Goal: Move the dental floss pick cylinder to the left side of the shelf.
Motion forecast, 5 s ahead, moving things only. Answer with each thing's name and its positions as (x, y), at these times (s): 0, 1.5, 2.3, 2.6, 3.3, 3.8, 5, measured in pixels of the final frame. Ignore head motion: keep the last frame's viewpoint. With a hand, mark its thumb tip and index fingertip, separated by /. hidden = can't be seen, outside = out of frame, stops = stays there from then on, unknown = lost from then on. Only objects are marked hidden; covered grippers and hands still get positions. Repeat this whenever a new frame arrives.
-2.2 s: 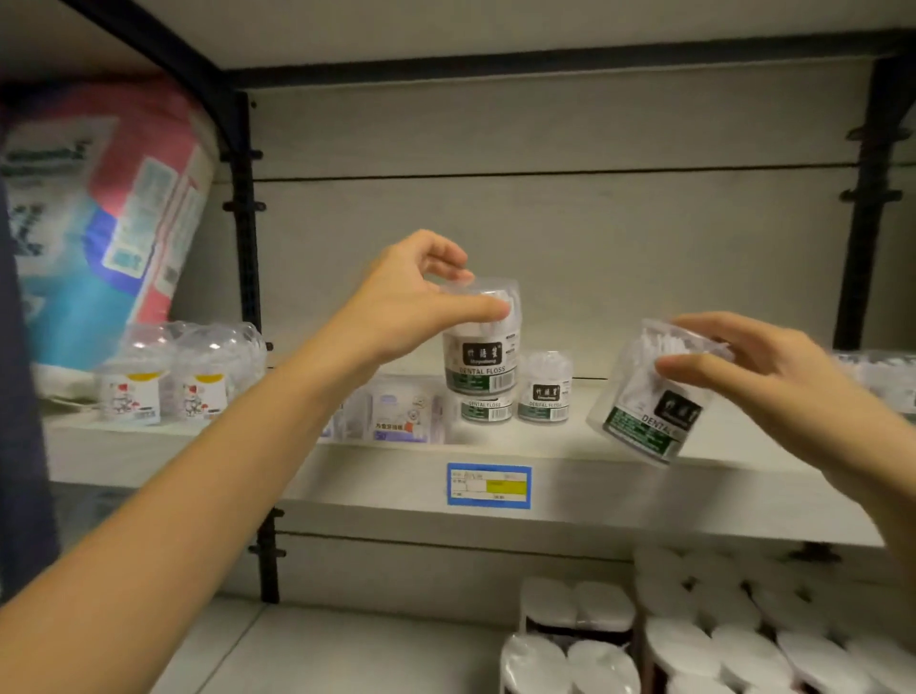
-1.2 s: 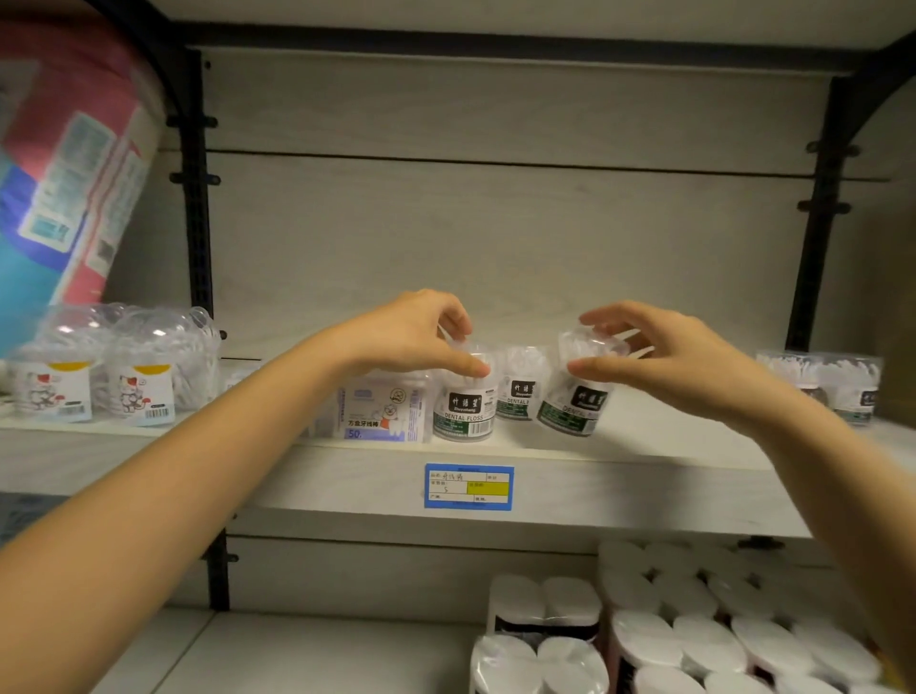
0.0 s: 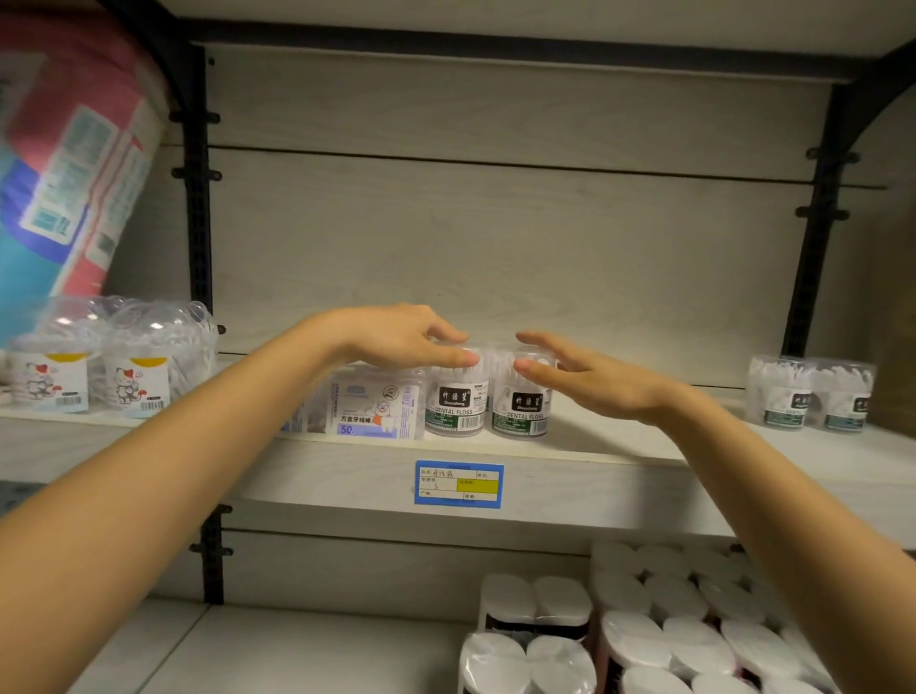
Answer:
green-label dental floss cylinder: (780, 391) (807, 396) outside outside (711, 571) (371, 495) (465, 393)
green-label dental floss cylinder: (842, 395) (856, 396) outside outside outside (558, 544) (571, 390)
left hand: (483, 361)/(473, 340) (824, 370)/(755, 349) outside/(864, 345) outside (718, 526)/(659, 464) (368, 480)/(402, 400) (475, 365)/(471, 328)
right hand: (515, 360)/(510, 331) (854, 381)/(824, 367) outside outside outside/(828, 453) (578, 473)/(522, 428) (560, 345)/(556, 312)

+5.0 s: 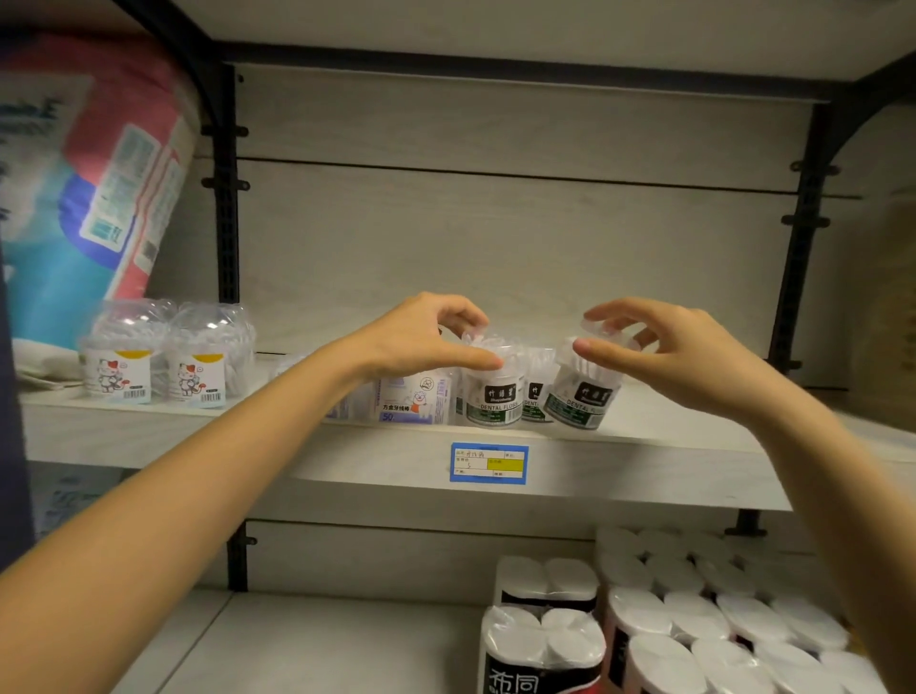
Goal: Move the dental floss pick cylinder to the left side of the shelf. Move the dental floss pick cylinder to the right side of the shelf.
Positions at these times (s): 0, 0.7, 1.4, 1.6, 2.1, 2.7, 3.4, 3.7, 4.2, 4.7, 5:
green-label dental floss cylinder: (588, 379) (551, 387) stops
domed floss pick jar with white cat label: (120, 355) (120, 355) (120, 355) (120, 355) (120, 355) (120, 355) (120, 355) (121, 357) outside outside (162, 472)
domed floss pick jar with white cat label: (202, 358) (202, 358) (202, 358) (202, 358) (202, 358) (202, 358) (202, 358) (200, 356) (83, 310) (143, 492) (391, 509)
left hand: (504, 359)/(496, 327) (497, 364)/(490, 342) (504, 343)/(492, 326) (529, 319)/(518, 316) (521, 338)/(516, 333) (118, 288)/(136, 292) (123, 318)/(117, 280) (142, 340)/(113, 295) (3, 271)/(36, 245) outside/(23, 358) (158, 479)/(244, 376)
right hand: (583, 340)/(573, 313) (532, 344)/(534, 328) (559, 297)/(544, 310) (527, 300)/(517, 311) (518, 308)/(512, 320) (381, 366)/(368, 369) (146, 335)/(214, 292) (161, 348)/(218, 302) (5, 276)/(122, 232) (66, 499)/(191, 385) (357, 505)/(421, 402)

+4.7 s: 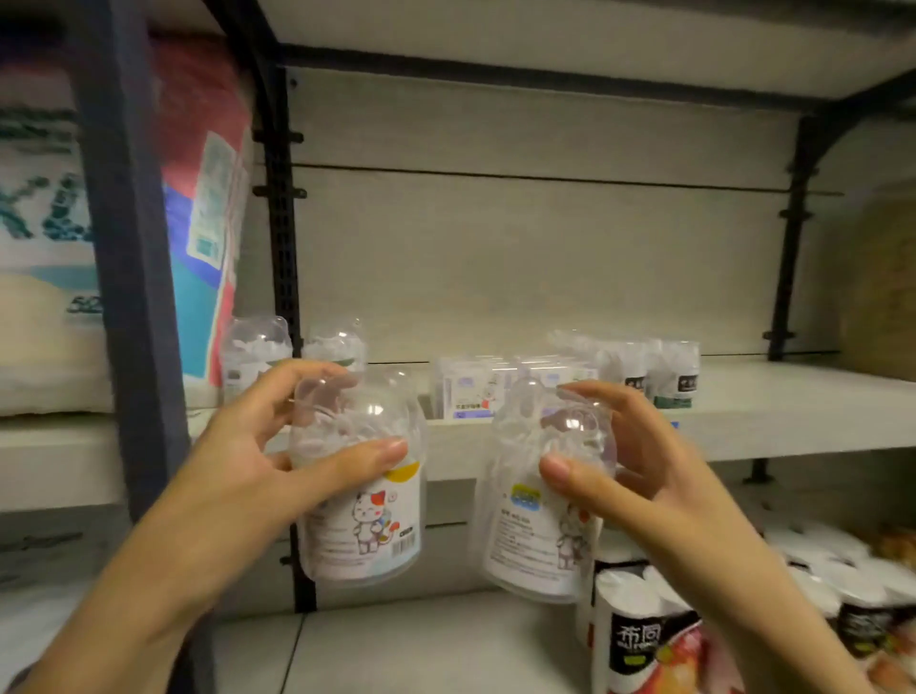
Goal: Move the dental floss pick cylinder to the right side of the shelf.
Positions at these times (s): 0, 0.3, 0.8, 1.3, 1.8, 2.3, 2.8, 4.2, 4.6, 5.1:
domed floss pick jar with white cat label: (359, 478) (554, 464) (764, 443) (826, 410) (779, 384) (758, 389) (773, 386) (713, 360) (710, 352) (710, 352)
domed floss pick jar with white cat label: (545, 489) (719, 477) (914, 444) outside (815, 322) (769, 359) (722, 350) hidden hidden hidden
left hand: (389, 498)/(377, 381) (652, 466)/(564, 380) (909, 434)/(768, 365) outside/(840, 344) (897, 355)/(804, 324) (874, 361)/(790, 329) (914, 361)/(812, 325) (799, 347)/(742, 327) (822, 330)/(798, 311) (503, 457)/(520, 450)
right hand: (559, 497)/(552, 391) (757, 471)/(705, 388) outside/(874, 371) outside (828, 304)/(795, 274) (776, 346)/(752, 316) (731, 340)/(711, 314) (805, 321)/(791, 317) (873, 310)/(879, 305) (682, 451)/(666, 457)

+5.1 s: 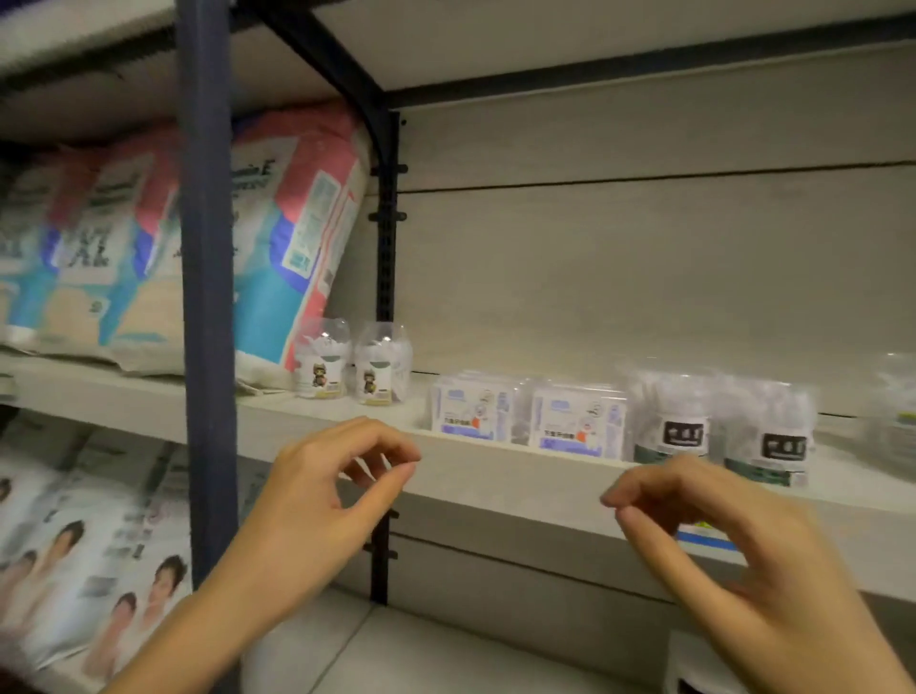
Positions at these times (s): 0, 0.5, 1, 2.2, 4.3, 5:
domed floss pick jar with green cartoon label: (322, 359) (322, 359) (319, 365) (243, 351) (804, 556) outside
domed floss pick jar with green cartoon label: (382, 363) (382, 363) (375, 363) (274, 365) outside outside
left hand: (424, 474)/(432, 468) (317, 294)/(328, 274) (340, 330)/(332, 330) (249, 315)/(296, 299) outside/(795, 410) outside
right hand: (621, 523)/(597, 524) (343, 332)/(354, 312) (360, 351)/(404, 320) (281, 345)/(366, 301) outside (915, 301)/outside

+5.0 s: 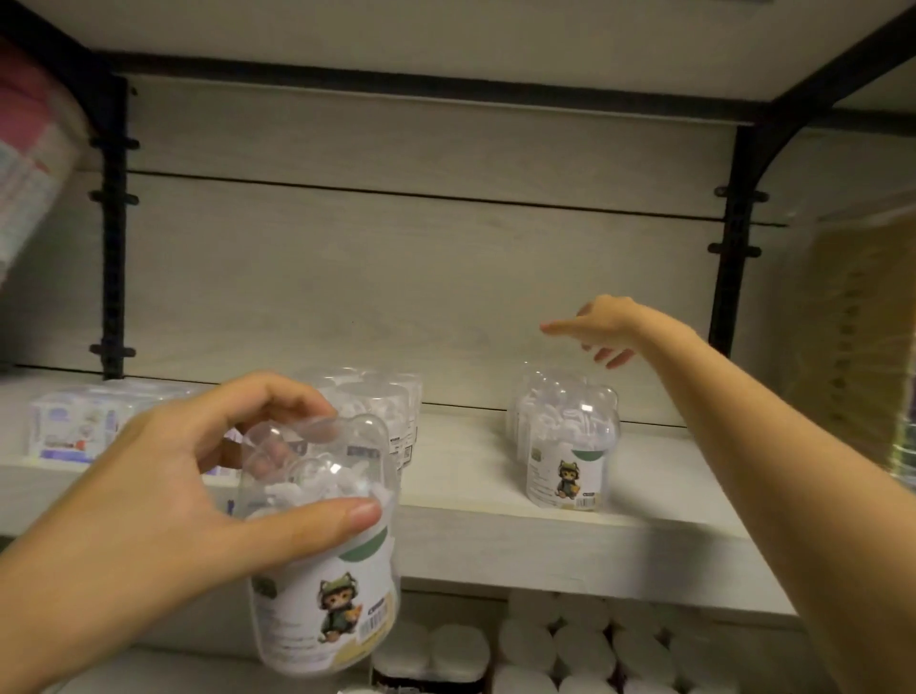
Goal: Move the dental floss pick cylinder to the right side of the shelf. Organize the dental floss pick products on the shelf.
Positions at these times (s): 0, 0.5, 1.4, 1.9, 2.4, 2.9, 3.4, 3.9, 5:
domed floss pick jar with white cat label: (524, 393) (509, 398) (454, 451) hidden hidden hidden hidden hidden hidden
domed floss pick jar with green cartoon label: (321, 545) (298, 523) (474, 369) (477, 437) (474, 437) (459, 446) stops
domed floss pick jar with green cartoon label: (570, 448) (570, 448) (570, 448) (570, 449) (559, 446) (551, 444) (551, 444) (540, 445) (539, 446)
left hand: (337, 573)/(342, 418) (320, 542)/(323, 406) (539, 347)/(491, 287) (528, 415)/(492, 363) (518, 420)/(488, 368) (507, 329)/(493, 346) (500, 360)/(469, 395) (486, 362)/(469, 372) (488, 374)/(482, 356)
right hand: (537, 322)/(571, 335) (489, 385)/(518, 377) (515, 294)/(525, 297) (545, 376)/(543, 345) (543, 393)/(532, 347) (566, 334)/(557, 317) (519, 356)/(510, 362) (542, 383)/(540, 362) (555, 346)/(517, 365)

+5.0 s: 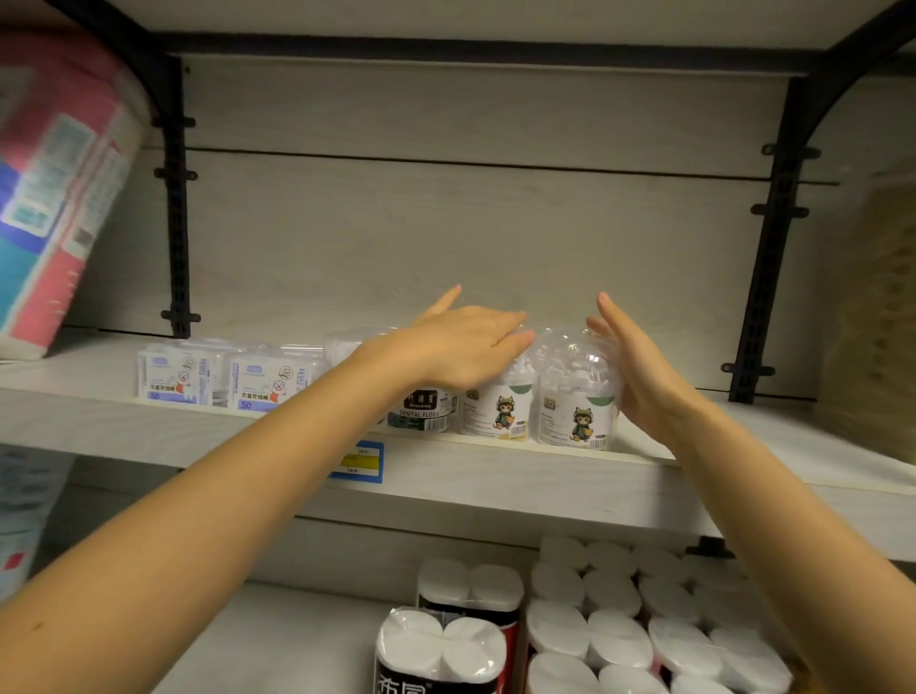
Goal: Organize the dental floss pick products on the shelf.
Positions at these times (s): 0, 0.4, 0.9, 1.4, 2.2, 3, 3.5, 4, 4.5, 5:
green-label dental floss cylinder: (348, 353) (348, 353) (348, 353) (348, 353) (348, 353) (348, 353) (348, 353) (363, 384) (371, 382) (371, 382)
green-label dental floss cylinder: (421, 403) (421, 403) (421, 403) (421, 403) (421, 403) (421, 403) (421, 403) (432, 390) stops
domed floss pick jar with green cartoon label: (578, 392) (540, 385) stops
purple-label floss pick box: (173, 375) (173, 375) (177, 371) (199, 375) (214, 376) (211, 374) (216, 387) (216, 387) (216, 387) hidden
purple-label floss pick box: (269, 382) (269, 382) (269, 382) (269, 382) (307, 385) (289, 386) (277, 387) stops
left hand: (530, 329)/(523, 315) (96, 255)/(121, 249) (183, 383)/(219, 308) (215, 362)/(220, 318) (217, 385)/(261, 337) (208, 384)/(260, 338) (223, 301)/(262, 269) (366, 362)/(391, 334) (371, 286)/(388, 288) (397, 322)/(402, 323)
right hand: (594, 302)/(556, 322) (630, 300)/(627, 270) (387, 358)/(408, 312) (351, 350)/(372, 304) (267, 389)/(320, 354) unknown

